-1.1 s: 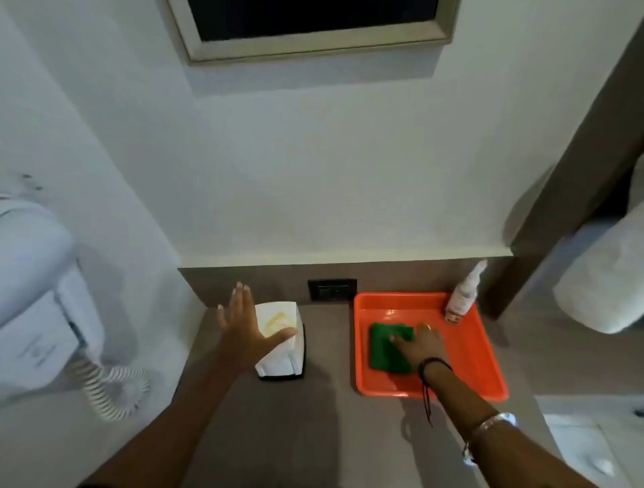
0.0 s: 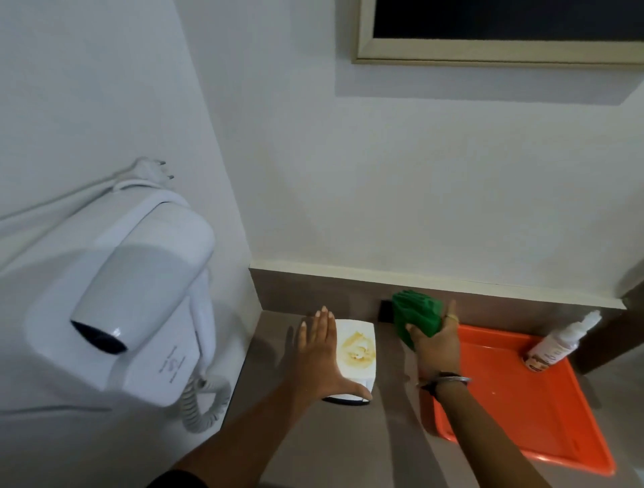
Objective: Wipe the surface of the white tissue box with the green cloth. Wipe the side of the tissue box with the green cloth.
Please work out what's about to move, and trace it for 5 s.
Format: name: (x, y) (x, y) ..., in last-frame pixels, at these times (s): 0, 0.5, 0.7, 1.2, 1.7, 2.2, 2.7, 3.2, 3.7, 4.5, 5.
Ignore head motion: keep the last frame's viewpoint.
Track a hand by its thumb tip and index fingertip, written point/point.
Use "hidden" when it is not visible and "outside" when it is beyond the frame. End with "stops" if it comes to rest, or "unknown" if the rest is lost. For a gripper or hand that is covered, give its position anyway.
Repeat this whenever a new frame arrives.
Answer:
green cloth: (416, 315) (356, 355) (353, 329) (354, 333) (357, 329) (361, 345) (429, 381) (385, 354) (396, 365) (387, 353) (385, 356)
white tissue box: (351, 360) (344, 357) (343, 365) (344, 365) (347, 367) (350, 365) (351, 357) (368, 361) (371, 351) stops
left hand: (375, 393)/(330, 311) (363, 377)/(327, 311) (368, 386)/(328, 309) (363, 383)/(327, 313) (366, 397)/(328, 311) (364, 391)/(326, 313) (365, 400)/(337, 311) (386, 338)/(366, 309) (394, 345)/(375, 310) stops
right hand: (408, 329)/(443, 305) (338, 393)/(344, 343) (331, 348)/(340, 313) (331, 354)/(338, 319) (334, 350)/(341, 316) (340, 378)/(343, 333) (436, 385)/(434, 369) (381, 345)/(379, 345) (415, 373)/(393, 353) (404, 353)/(381, 339) (402, 357)/(380, 344)

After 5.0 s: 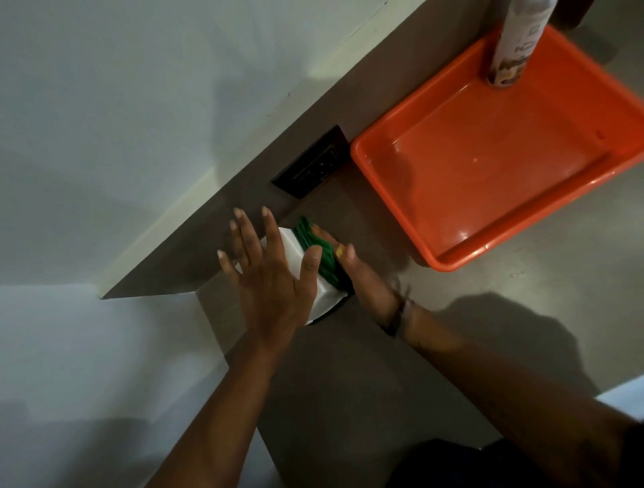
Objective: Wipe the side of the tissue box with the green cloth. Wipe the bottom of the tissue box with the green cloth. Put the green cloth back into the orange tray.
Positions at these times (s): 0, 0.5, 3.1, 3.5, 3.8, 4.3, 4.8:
green cloth: (321, 254) (324, 255) hidden (346, 254) (348, 315) (465, 213) (432, 193)
white tissue box: (301, 275) (303, 273) (320, 286) (326, 284) (326, 283) (316, 280) (312, 289)
left hand: (312, 241)/(265, 211) (312, 242)/(266, 212) (326, 255)/(296, 203) (327, 252)/(295, 204) (330, 256)/(297, 206) (344, 254)/(267, 258) (289, 316)/(289, 249)

